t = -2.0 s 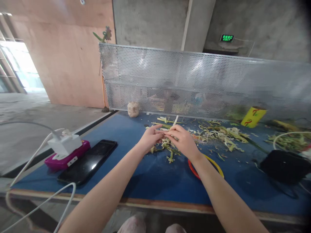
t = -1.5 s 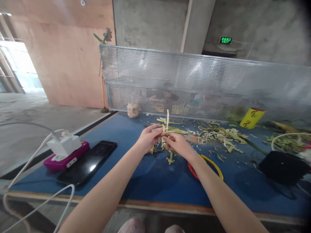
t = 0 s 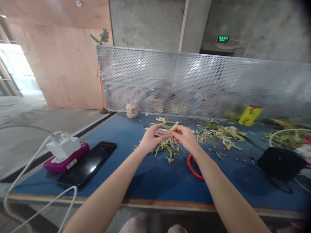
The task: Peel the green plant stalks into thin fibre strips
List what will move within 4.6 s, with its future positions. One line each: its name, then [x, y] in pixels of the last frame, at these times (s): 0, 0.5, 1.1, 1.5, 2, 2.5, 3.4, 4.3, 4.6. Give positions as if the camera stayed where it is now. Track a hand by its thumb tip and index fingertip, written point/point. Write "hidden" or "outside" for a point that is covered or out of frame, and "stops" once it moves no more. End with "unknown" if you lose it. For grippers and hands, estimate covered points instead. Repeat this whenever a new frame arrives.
pale green plant stalk strip: [168, 131] [170, 134] [169, 132] [166, 131] [168, 129] [165, 130] [161, 130] [168, 131] [170, 130]
left hand: [170, 136]/[166, 126] [166, 132]/[166, 125] [164, 135]/[155, 114] [159, 130]/[146, 111] [165, 130]/[147, 119] [167, 133]/[149, 118] [164, 129]/[146, 117] [169, 135]/[154, 120] [172, 138]/[159, 120]
right hand: [169, 132]/[170, 135] [165, 135]/[165, 133] [166, 135]/[162, 136] [167, 132]/[166, 135] [168, 130]/[165, 128] [168, 131]/[167, 124] [161, 138]/[161, 144] [168, 132]/[165, 131] [170, 129]/[169, 132]

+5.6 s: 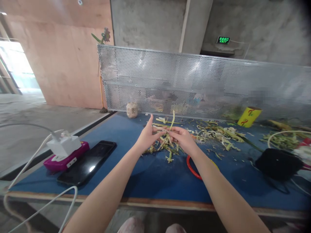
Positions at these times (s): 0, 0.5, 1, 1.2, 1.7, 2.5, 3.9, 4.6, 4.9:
left hand: [166, 132]/[151, 114] [165, 130]/[155, 115] [165, 131]/[151, 116] [168, 137]/[155, 120] [169, 140]/[156, 122] [169, 144]/[168, 147] [168, 138]/[162, 120] [171, 142]/[166, 125] [166, 132]/[158, 117]
right hand: [167, 133]/[165, 132] [166, 134]/[163, 134] [166, 133]/[166, 136] [168, 131]/[166, 133] [168, 131]/[167, 133] [167, 132]/[168, 138] [169, 135]/[164, 130] [168, 132]/[165, 135] [167, 132]/[163, 134]

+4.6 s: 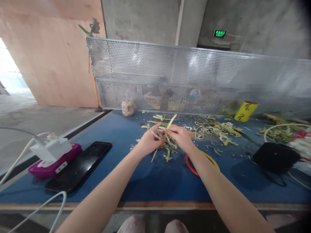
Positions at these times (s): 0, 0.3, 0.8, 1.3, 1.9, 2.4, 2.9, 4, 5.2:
pale green plant stalk strip: [165, 131] [163, 129] [169, 130] [169, 130] [165, 129] [162, 134] [160, 136] [164, 131] [157, 129]
left hand: [169, 140]/[163, 122] [163, 130]/[154, 115] [166, 133]/[159, 109] [162, 133]/[158, 108] [162, 138]/[153, 110] [160, 141]/[145, 119] [162, 143]/[154, 123] [165, 136]/[155, 125] [159, 132]/[151, 118]
right hand: [165, 130]/[163, 133] [164, 130]/[161, 132] [165, 136]/[164, 133] [162, 137]/[161, 137] [162, 136]/[158, 135] [159, 139]/[160, 141] [162, 135]/[160, 135] [164, 134]/[162, 128] [162, 131]/[166, 132]

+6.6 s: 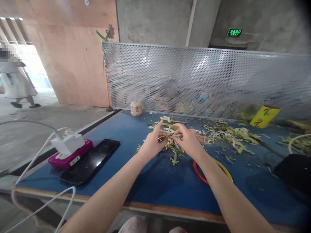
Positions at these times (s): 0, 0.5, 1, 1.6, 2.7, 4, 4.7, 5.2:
left hand: [168, 140]/[164, 120] [165, 139]/[152, 118] [171, 144]/[165, 121] [171, 135]/[157, 120] [170, 138]/[169, 142] [168, 135]/[163, 144] [168, 136]/[161, 122] [169, 133]/[167, 128]
right hand: [171, 136]/[171, 128] [168, 139]/[169, 140] [170, 138]/[169, 136] [173, 132]/[172, 133] [172, 142]/[174, 143] [169, 139]/[171, 135] [168, 142]/[169, 138] [172, 137]/[173, 135]

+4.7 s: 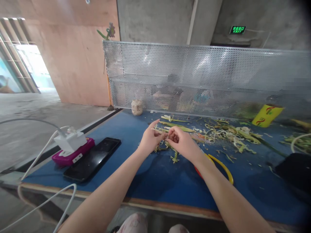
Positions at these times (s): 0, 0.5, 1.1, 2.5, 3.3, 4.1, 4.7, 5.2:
left hand: [168, 134]/[162, 121] [169, 132]/[167, 127] [168, 133]/[161, 123] [164, 129]/[158, 123] [169, 133]/[159, 120] [174, 137]/[163, 118] [172, 135]/[158, 116] [170, 133]/[155, 116]
right hand: [169, 140]/[169, 137] [173, 136]/[174, 134] [170, 135]/[169, 129] [170, 132]/[174, 126] [165, 141]/[168, 132] [171, 131]/[171, 133] [171, 131]/[175, 139] [176, 129]/[175, 133]

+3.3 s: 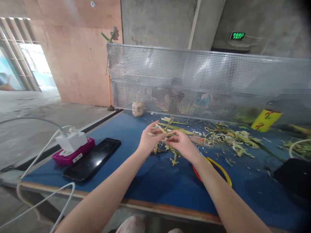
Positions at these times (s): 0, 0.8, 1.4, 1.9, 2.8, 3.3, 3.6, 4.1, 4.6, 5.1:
pale green plant stalk strip: [165, 133] [170, 134] [166, 135] [169, 134] [168, 137] [169, 135] [173, 133] [173, 135] [171, 134] [167, 134]
left hand: [169, 135]/[159, 122] [174, 140]/[163, 120] [172, 137]/[159, 118] [170, 135]/[156, 118] [169, 137]/[157, 116] [167, 134]/[152, 116] [167, 133]/[147, 118] [173, 147]/[164, 130] [171, 143]/[167, 121] [173, 137]/[162, 119]
right hand: [165, 143]/[168, 134] [171, 134]/[171, 135] [171, 133]/[175, 141] [176, 132]/[175, 135] [169, 138]/[167, 141] [168, 139]/[169, 142] [170, 136]/[170, 137] [170, 135]/[171, 136] [172, 132]/[165, 132] [172, 133]/[169, 132]

